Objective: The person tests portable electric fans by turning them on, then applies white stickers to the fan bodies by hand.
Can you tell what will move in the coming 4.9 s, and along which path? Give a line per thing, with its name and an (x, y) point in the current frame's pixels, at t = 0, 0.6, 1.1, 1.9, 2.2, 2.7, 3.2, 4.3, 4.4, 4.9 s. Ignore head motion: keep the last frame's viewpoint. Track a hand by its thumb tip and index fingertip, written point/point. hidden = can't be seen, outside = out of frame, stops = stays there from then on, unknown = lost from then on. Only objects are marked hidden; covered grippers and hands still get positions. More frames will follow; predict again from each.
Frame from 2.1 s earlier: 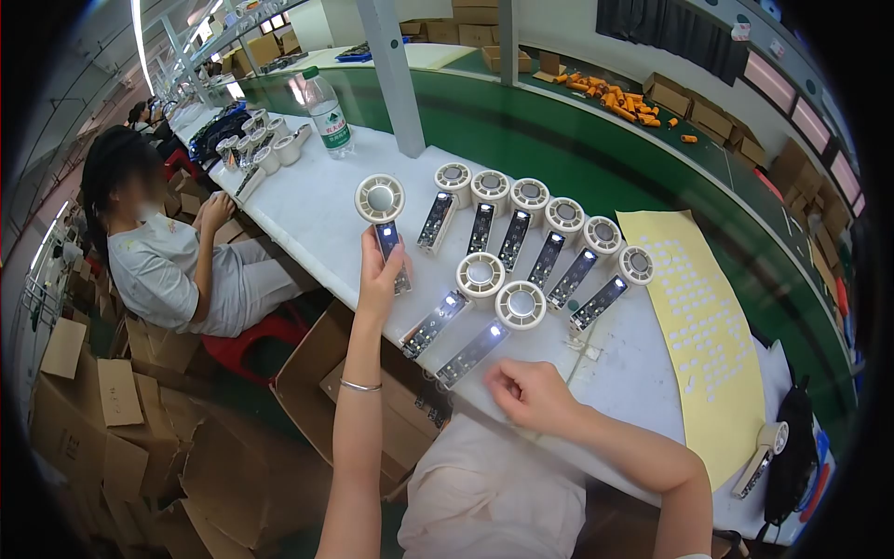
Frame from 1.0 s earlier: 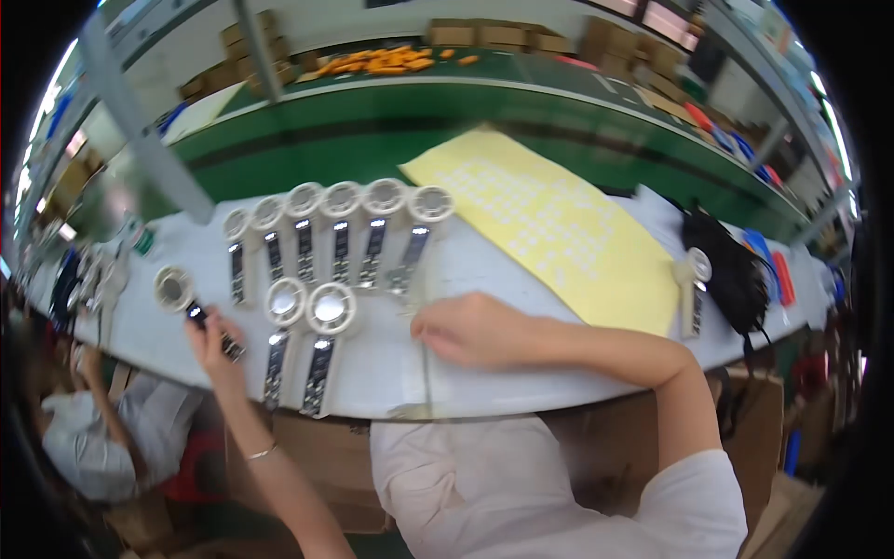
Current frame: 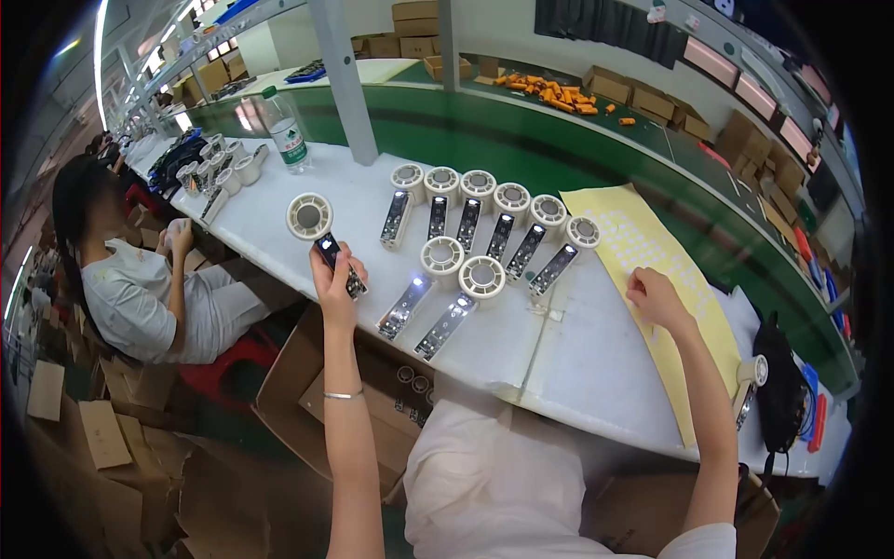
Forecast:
white handheld fan: (324, 242) (384, 313) (430, 321) (489, 369) (628, 359) (737, 375) stops
small white sticker: (630, 299) (416, 351) (439, 343) hidden hidden hidden hidden hidden hidden hidden
left hand: (342, 252)/(337, 241) (413, 338)/(388, 300) (456, 356)/(423, 310) (520, 414)/(493, 345) (621, 448)/(617, 367) (602, 420)/(623, 359) (448, 351)/(440, 306) (454, 338)/(444, 308) stops
right hand: (634, 293)/(639, 289) (430, 351)/(431, 341) (451, 348)/(454, 338) (517, 400)/(511, 332) (628, 378)/(628, 327) (728, 382)/(758, 355) (688, 331)/(722, 288) (561, 258)/(600, 223) (563, 256)/(590, 220) (576, 258)/(590, 225)

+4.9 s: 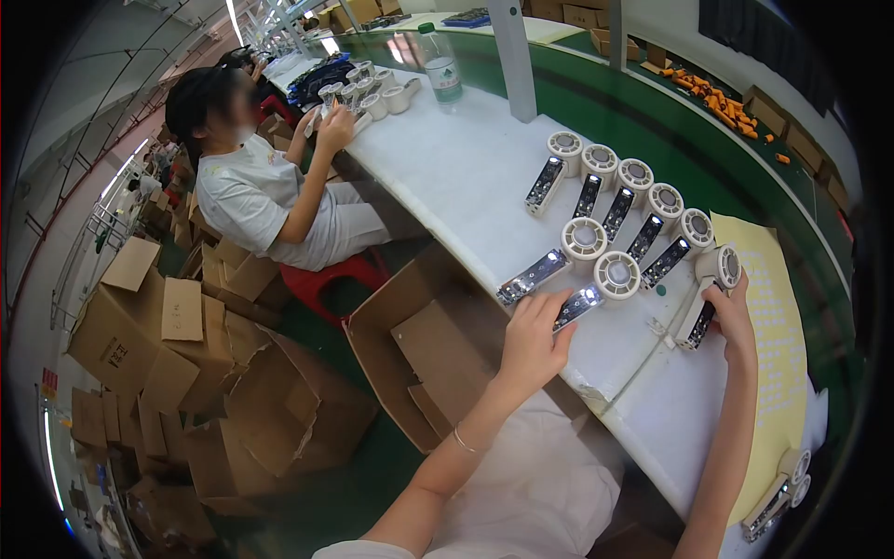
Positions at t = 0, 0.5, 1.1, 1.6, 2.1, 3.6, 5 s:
white handheld fan: (711, 291) (734, 279) hidden hidden hidden hidden hidden
right hand: (709, 290)/(732, 260) (740, 268)/(748, 250) unknown

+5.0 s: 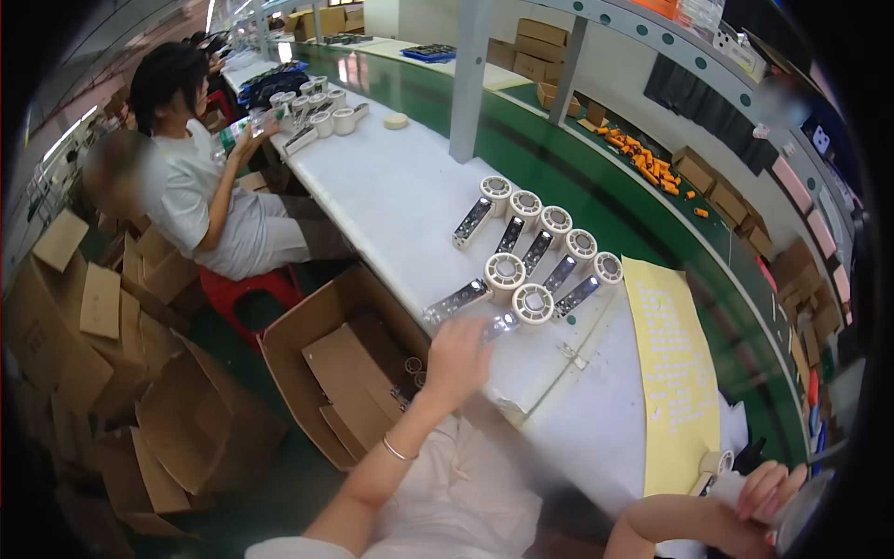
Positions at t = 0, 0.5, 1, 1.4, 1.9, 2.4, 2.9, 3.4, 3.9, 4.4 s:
white handheld fan: (481, 288) (481, 288) (481, 288) (485, 290) (486, 290) (487, 292) (398, 188) (447, 175) stops
white handheld fan: (510, 320) (515, 331) (502, 316) (506, 321) (508, 320) (505, 326) (422, 196) (464, 186) stops
white handheld fan: (775, 503) (777, 408) (785, 413) (778, 431) (763, 436) (758, 444) (772, 445) (778, 452) (778, 451) (624, 348)
white handheld fan: (483, 208) (483, 208) (483, 208) (483, 208) (483, 208) (483, 208) (483, 208) (483, 208) (490, 204) (445, 281)
left hand: (489, 345)/(487, 322) (482, 354)/(485, 329) (472, 335)/(463, 312) (491, 346)/(481, 322) (488, 346)/(477, 322) (487, 349)/(476, 326) (428, 225)/(405, 211) (461, 209)/(445, 188) (495, 215)/(486, 173) (469, 296)/(452, 224)

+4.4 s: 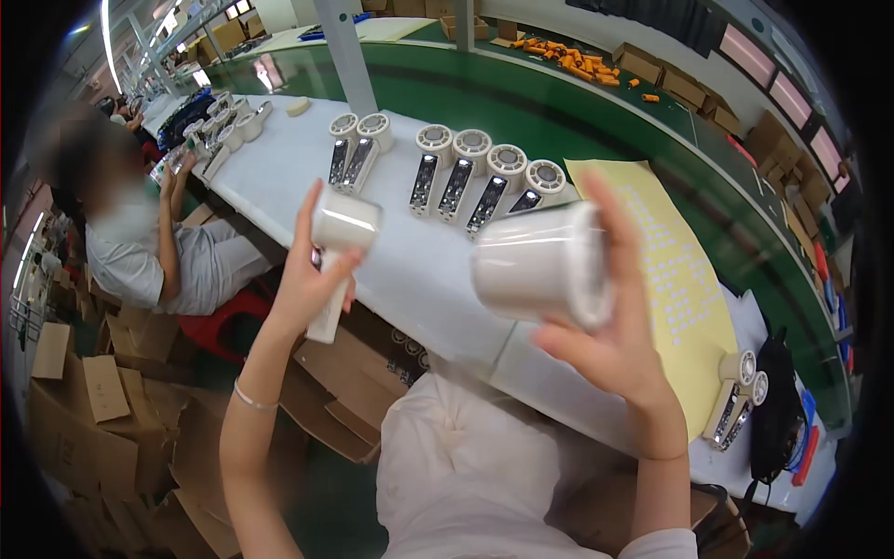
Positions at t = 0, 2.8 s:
white handheld fan: (545, 273) (749, 490)
white handheld fan: (339, 252) (176, 475)
left hand: (363, 261)/(328, 191) outside/(105, 525)

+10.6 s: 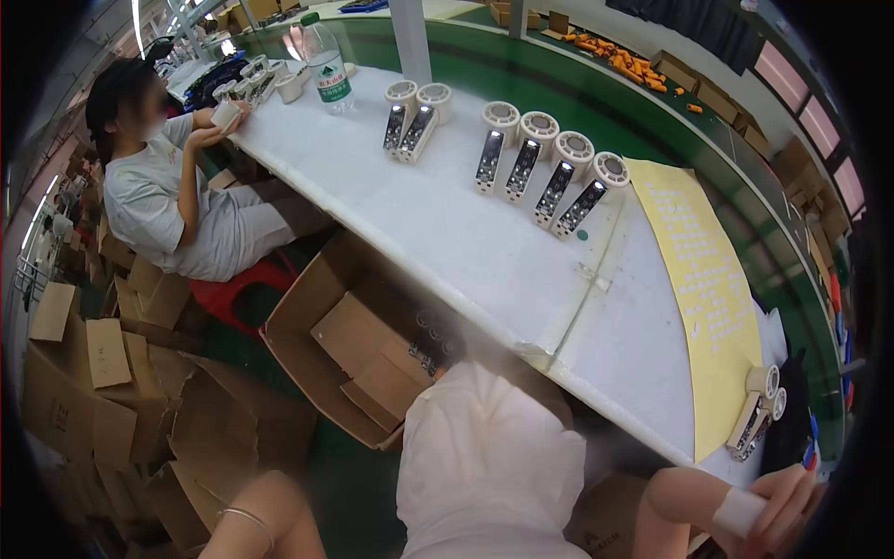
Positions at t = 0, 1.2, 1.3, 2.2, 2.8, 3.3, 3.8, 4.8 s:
white handheld fan: hidden hidden hidden (635, 292) (621, 307) stops
white handheld fan: hidden hidden hidden (552, 265) (572, 261) hidden hidden (582, 269)

